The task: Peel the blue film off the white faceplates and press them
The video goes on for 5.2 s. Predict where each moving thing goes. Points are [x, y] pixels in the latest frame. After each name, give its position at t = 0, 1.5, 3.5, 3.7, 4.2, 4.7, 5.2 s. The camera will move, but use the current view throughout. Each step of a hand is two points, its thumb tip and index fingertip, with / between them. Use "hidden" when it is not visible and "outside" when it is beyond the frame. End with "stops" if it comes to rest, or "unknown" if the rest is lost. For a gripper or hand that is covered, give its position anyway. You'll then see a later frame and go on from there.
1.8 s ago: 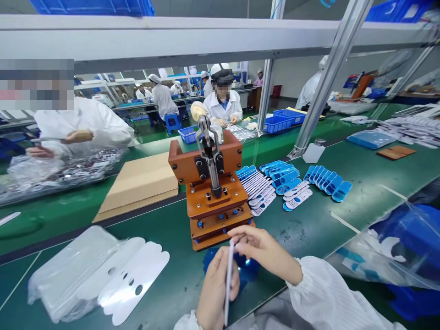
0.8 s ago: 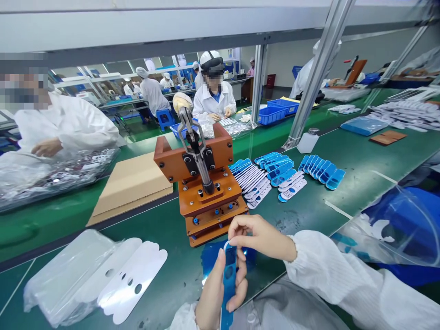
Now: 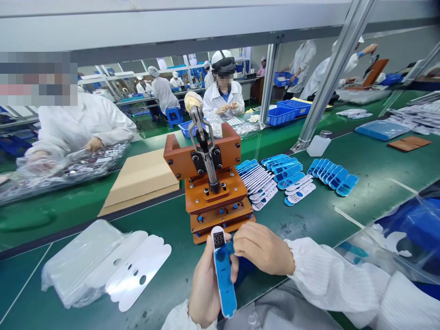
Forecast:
white faceplate with dark display window: [223, 272] [237, 234] [220, 214] [220, 214] [220, 214] hidden hidden
white oblong cover plate with round hole: hidden hidden [204, 255] [218, 252] [221, 250] [228, 212] [224, 213]
left hand: [213, 237]/[232, 245] [165, 211]/[154, 186] [197, 256]/[194, 268] [214, 249]/[214, 259] [199, 252]/[194, 269] [131, 292]/[129, 296] [193, 243]/[192, 227]
right hand: [238, 251]/[238, 257] [258, 243]/[254, 230] [234, 265]/[224, 234] [236, 258]/[227, 235] [239, 255]/[230, 234] [242, 214]/[240, 205] [234, 215]/[230, 204]

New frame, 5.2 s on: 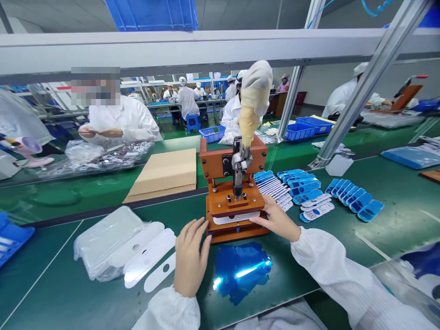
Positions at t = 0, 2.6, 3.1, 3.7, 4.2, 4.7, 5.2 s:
white faceplate with dark display window: hidden hidden [282, 226] [285, 217] [272, 255] [261, 251] [254, 266]
blue protective film: hidden hidden hidden hidden [273, 256] [261, 252] [256, 268]
white oblong cover plate with round hole: [236, 217] [171, 166] stops
left hand: [210, 238]/[209, 223] [187, 196]/[187, 195] unknown
right hand: [250, 218]/[247, 208] [292, 212]/[285, 207] [287, 230]/[283, 221] [290, 228]/[283, 218] [274, 221]/[273, 228] [266, 221]/[267, 223] [272, 232]/[271, 238]

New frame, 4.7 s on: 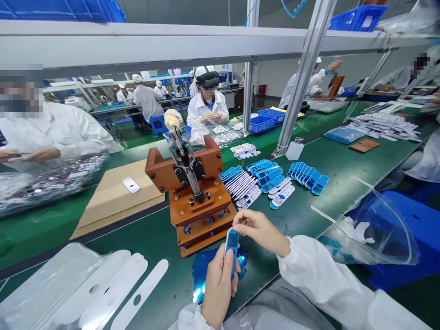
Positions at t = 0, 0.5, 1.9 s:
white faceplate with dark display window: [231, 257] [226, 275] [206, 248]
blue protective film: [232, 258] [226, 277] hidden
left hand: [232, 249]/[238, 263] [220, 246]/[239, 258] [190, 267]/[179, 252]
right hand: [232, 225]/[235, 226] [238, 236]/[238, 242] [229, 244]/[226, 234]

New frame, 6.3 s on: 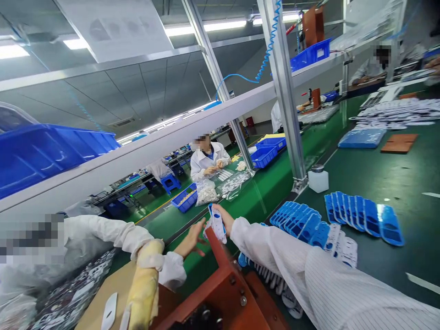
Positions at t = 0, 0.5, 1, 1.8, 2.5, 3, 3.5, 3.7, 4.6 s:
stack of white faceplates with blue film: [217, 225] [373, 289] outside hidden hidden hidden hidden hidden hidden
press lever with cloth-wrapped handle: [147, 280] [147, 280] [147, 280] [147, 280] [174, 254] [168, 235] [139, 289] [149, 284] [149, 284]
right hand: [213, 203]/[207, 218] [331, 286]/[293, 221] outside/[301, 295] outside outside outside outside outside outside

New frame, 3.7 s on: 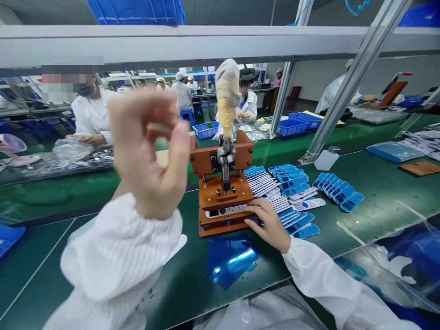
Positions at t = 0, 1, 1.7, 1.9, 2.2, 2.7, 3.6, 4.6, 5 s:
white oblong cover plate with round hole: [175, 247] [168, 273] [226, 233] [233, 217] [227, 211] [225, 211] [229, 199] [227, 204] [162, 215]
left hand: [184, 141]/[179, 115] [169, 274]/[168, 273] [199, 230]/[206, 228] [192, 229]/[197, 226] [198, 226]/[204, 215] [203, 227]/[206, 215] [189, 227]/[189, 217] [219, 213]/[216, 206] [154, 222]/[147, 237]
right hand: [249, 219]/[246, 210] [217, 255]/[210, 246] [244, 239]/[239, 224] [249, 223]/[246, 212] [244, 211]/[243, 205] [241, 211]/[239, 203] [258, 133]/[256, 105] [248, 113]/[247, 99] [298, 240]/[292, 230]

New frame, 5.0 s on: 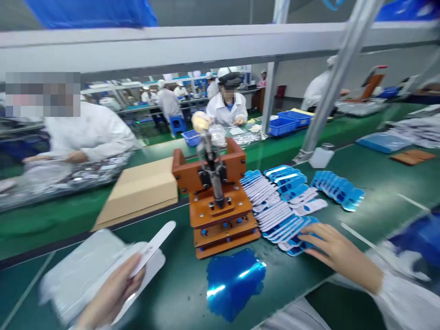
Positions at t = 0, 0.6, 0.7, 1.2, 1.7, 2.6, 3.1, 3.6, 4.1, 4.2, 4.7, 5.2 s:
white faceplate with dark display window: hidden [295, 237] [292, 235] [267, 261] [244, 281] [242, 300] [244, 305] [219, 285] [160, 277] [195, 274] [245, 238] [228, 230]
blue protective film: hidden hidden hidden hidden [245, 281] [242, 301] [244, 307] [235, 293] [245, 269] hidden hidden hidden
white oblong cover plate with round hole: [148, 251] [159, 180] [159, 180] [159, 180] [159, 180] [159, 180] [159, 180] [159, 180] [159, 180] [159, 180] hidden hidden
left hand: [143, 253]/[136, 272] [163, 230]/[167, 222] [162, 239]/[165, 231] [277, 283]/[258, 241] [249, 269]/[252, 290] [239, 262]/[254, 301] [239, 261]/[257, 308] [201, 254]/[216, 250] [155, 275]/[150, 260] [181, 273]/[173, 257] [183, 176]/[181, 159] [185, 192]/[158, 135]
right hand: [305, 251]/[297, 240] [299, 231]/[291, 231] [296, 227]/[290, 228] [276, 253]/[278, 256] [239, 240]/[227, 253] [252, 252]/[255, 260] [259, 260]/[256, 267] [254, 306]/[255, 320] [261, 253]/[261, 253] [259, 264]/[256, 250] [266, 244]/[260, 233] [246, 226]/[243, 218]

